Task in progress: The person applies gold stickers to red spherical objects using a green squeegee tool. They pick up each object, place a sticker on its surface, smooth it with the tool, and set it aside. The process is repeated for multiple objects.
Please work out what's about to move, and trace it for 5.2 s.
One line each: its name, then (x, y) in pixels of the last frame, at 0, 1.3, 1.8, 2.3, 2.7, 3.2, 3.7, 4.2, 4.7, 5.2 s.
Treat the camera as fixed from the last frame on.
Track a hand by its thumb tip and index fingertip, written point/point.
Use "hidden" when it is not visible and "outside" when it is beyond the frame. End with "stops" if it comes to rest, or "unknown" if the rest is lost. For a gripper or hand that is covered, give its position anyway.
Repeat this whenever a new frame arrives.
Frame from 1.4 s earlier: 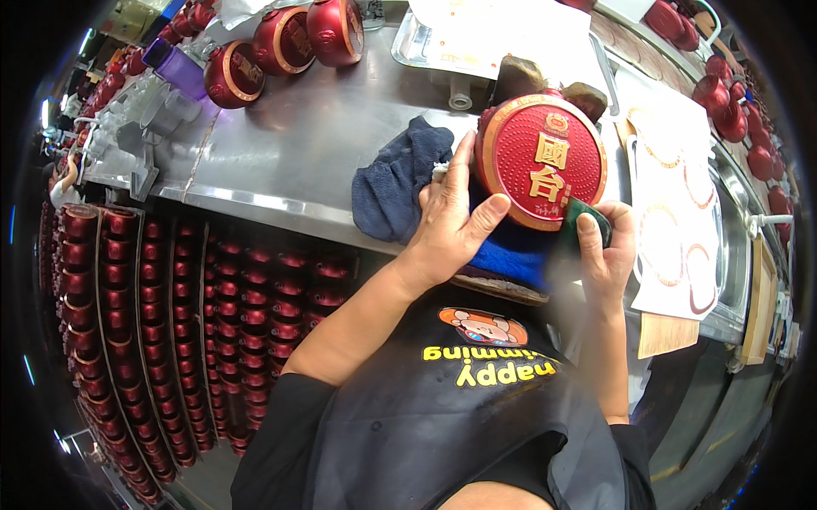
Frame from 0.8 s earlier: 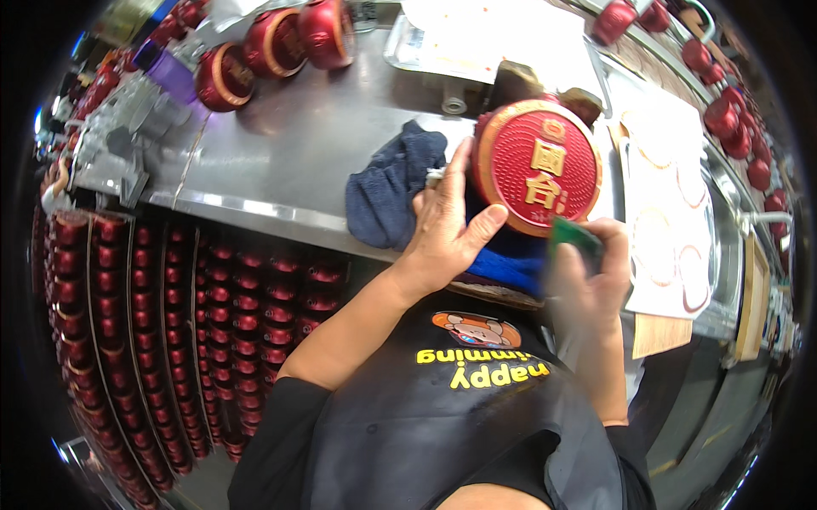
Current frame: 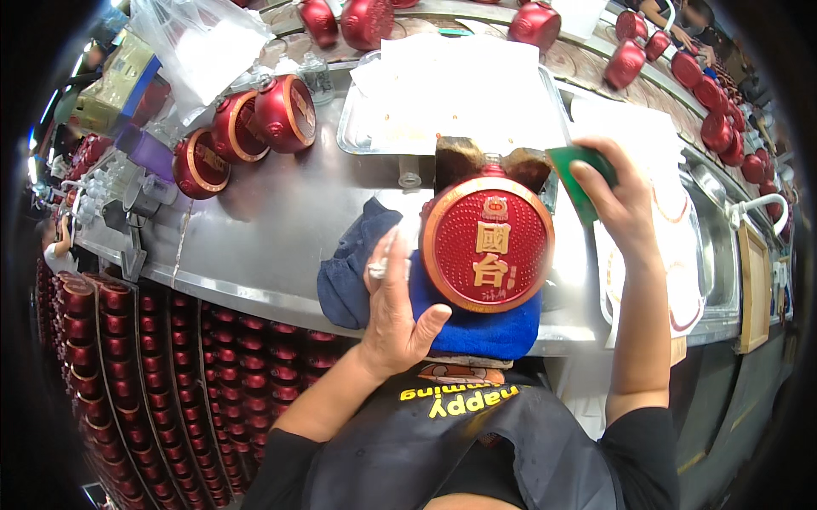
red round bottle: (488, 242) (488, 242) (488, 242) (488, 242) (488, 242) (488, 242) (488, 242) (488, 242) (488, 242) (491, 264)
green squeegee: (581, 178) (453, 296) (554, 280) (572, 263) (567, 263) (562, 264) (570, 269) (558, 267) (583, 270) (587, 283)
dark blue cloth: (352, 268) (352, 268) (352, 268) (352, 268) (352, 268) (378, 262) (505, 246) (442, 217) (373, 238) (349, 236)
left hand: (455, 307)/(408, 221) (443, 309)/(407, 251) (484, 363)/(477, 295) (512, 326)/(549, 276) (465, 284)/(479, 227) (360, 240)/(359, 220) (497, 294)/(510, 285) (409, 214)/(423, 186) (389, 194)/(373, 167) (526, 168)/(495, 173)
right hand: (573, 169)/(573, 149) (462, 298)/(456, 282) (545, 282)/(562, 268) (565, 267)/(573, 257) (565, 265)/(572, 252) (562, 263)/(566, 253) (552, 266)/(558, 254) (557, 266)/(563, 254) (590, 272)/(594, 250) (596, 281)/(600, 256)

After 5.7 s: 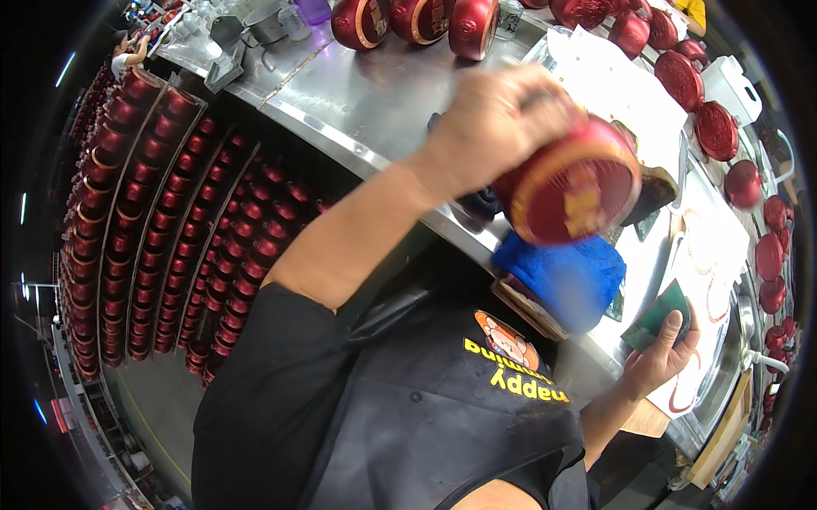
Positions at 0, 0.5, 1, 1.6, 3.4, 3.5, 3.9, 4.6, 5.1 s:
red round bottle: (572, 181) (476, 60) (510, 58) (521, 50) (518, 42) stops
red round bottle: hidden hidden hidden hidden (606, 215) (606, 215) (598, 225) stops
green squeegee: (659, 319) (660, 291) hidden hidden (683, 226) (684, 226) hidden hidden hidden
left hand: (578, 117)/(568, 106) (495, 23)/(476, 24) (530, 29)/(509, 19) (541, 16)/(513, 12) (612, 178)/(596, 166) (610, 178)/(594, 168) (598, 197)/(579, 163) (577, 136)/(581, 109) (564, 134)/(581, 117)
right hand: (674, 315)/(681, 300) (677, 284)/(684, 269) (707, 249)/(707, 231) (682, 233)/(685, 241) (677, 213)/(672, 192) (682, 215)/(678, 195) (664, 103)/(660, 90) (676, 97)/(678, 95) (658, 128)/(665, 129)

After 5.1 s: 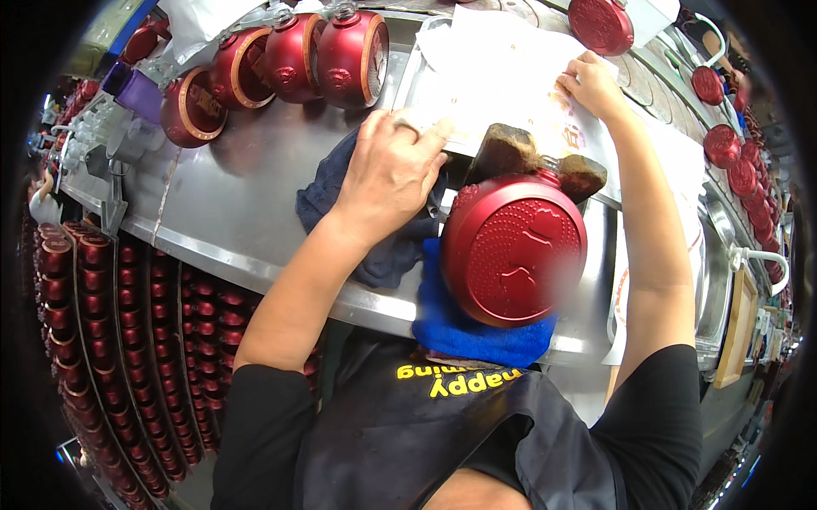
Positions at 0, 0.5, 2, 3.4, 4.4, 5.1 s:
gold Chinese character sticker: (571, 125) (644, 212) (525, 257) stops
left hand: (440, 151)/(453, 121) (493, 216)/(480, 172) (510, 281)/(467, 185) (533, 225)/(487, 169) (536, 214)/(491, 170) (511, 270)/(470, 171)
right hand: (559, 71)/(568, 68) (676, 204)/(676, 198) (538, 220)/(559, 214) (555, 238)/(573, 197) (556, 239)/(571, 196) (533, 275)/(588, 206)

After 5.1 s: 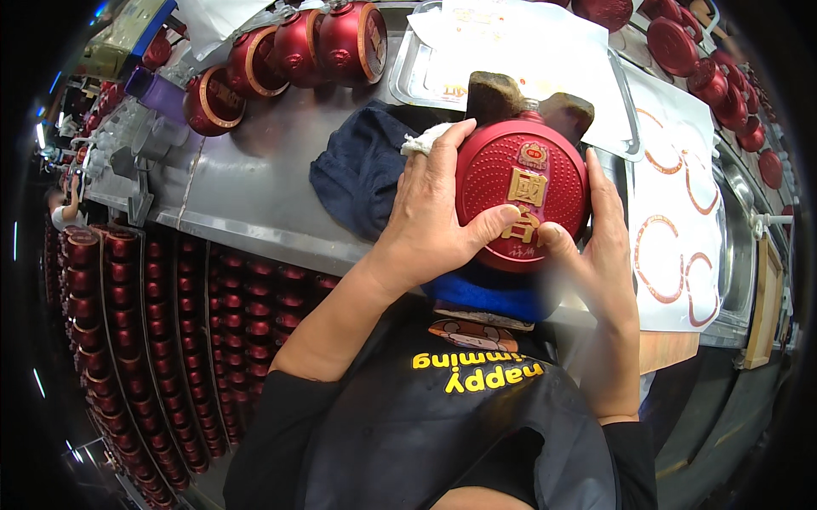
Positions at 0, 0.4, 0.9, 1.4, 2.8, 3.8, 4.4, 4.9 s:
green squeegee: hidden hidden hidden hidden (536, 144) (622, 244) hidden hidden
left hand: (516, 217)/(465, 124) (514, 210)/(467, 124) (527, 168)/(484, 122) (532, 152)/(491, 129) (479, 299)/(474, 242) (478, 262)/(485, 206) (430, 265)/(427, 213) (436, 251)/(434, 206)
right hand: (539, 223)/(590, 154) (535, 228)/(589, 157) (534, 231)/(588, 158) (534, 231)/(587, 158) (529, 172)/(535, 163) (623, 262)/(621, 233) (711, 283)/(704, 258) (676, 272)/(664, 249)

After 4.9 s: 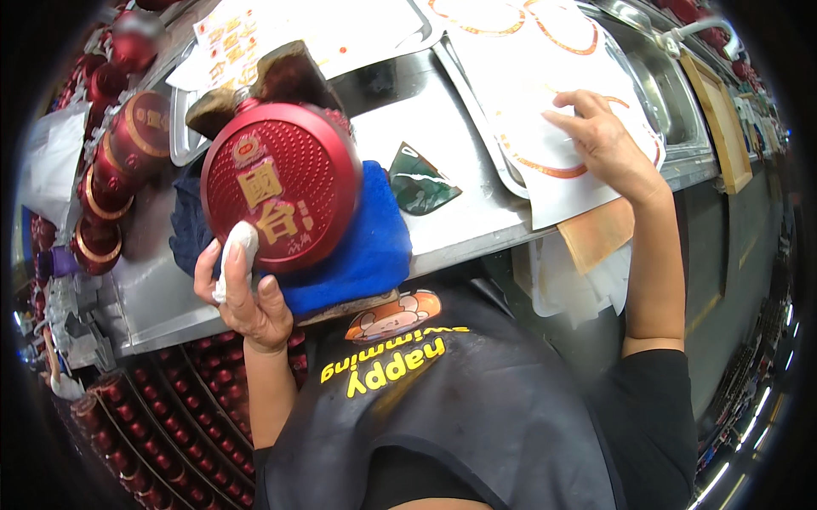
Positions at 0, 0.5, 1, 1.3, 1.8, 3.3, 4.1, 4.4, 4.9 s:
green squeegee: hidden hidden hidden hidden (531, 100) (596, 123) hidden hidden hidden
gold ring sticker: (543, 138) (539, 148) (524, 136) (532, 158) (524, 172) (548, 178) (487, 153) (265, 327) (200, 168)
left hand: (264, 276)/(234, 243) (272, 265)/(240, 239) (388, 282)/(400, 271) (483, 229)/(483, 190) (472, 162)/(454, 125) (524, 150)/(540, 137) (445, 178)/(397, 43) (317, 225)/(332, 213) (220, 154)/(216, 166)
right hand: (581, 134)/(551, 116) (530, 167)/(508, 151) (512, 170)/(513, 152) (513, 152)/(496, 134) (525, 127)/(483, 115) (567, 144)/(562, 134) (519, 105)/(528, 94) (386, 176)/(429, 149) (298, 109)/(326, 98)

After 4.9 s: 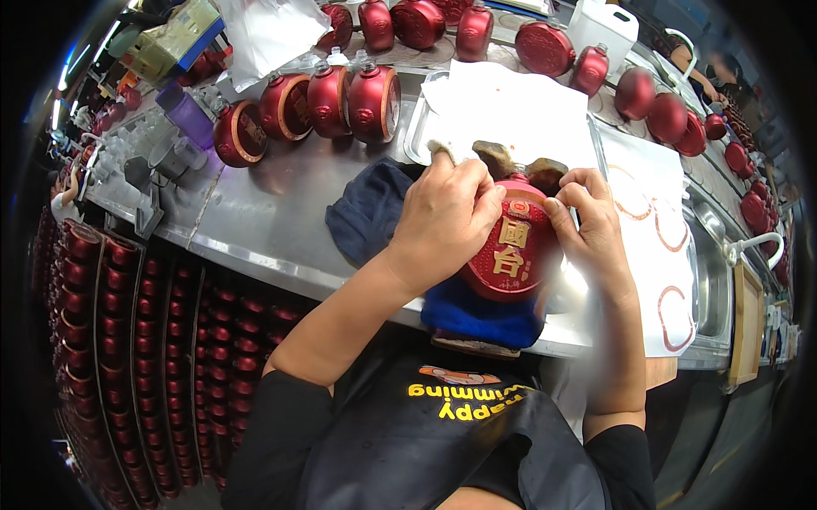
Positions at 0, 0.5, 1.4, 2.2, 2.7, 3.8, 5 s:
gold ring sticker: (521, 198) (519, 193) (516, 192) (515, 192) (515, 191) (492, 197) (482, 212)
left hand: (496, 191)/(483, 193) (500, 187)/(481, 187) (500, 185)/(483, 187) (499, 182)/(481, 186) (497, 183)/(479, 186) (495, 193)/(475, 198) (485, 252)/(472, 194)
right hand: (547, 205)/(561, 210) (555, 201)/(557, 195) (537, 226)/(538, 193) (535, 224)/(534, 189) (535, 225)/(533, 190) (524, 220)/(512, 185) (529, 218)/(517, 186)

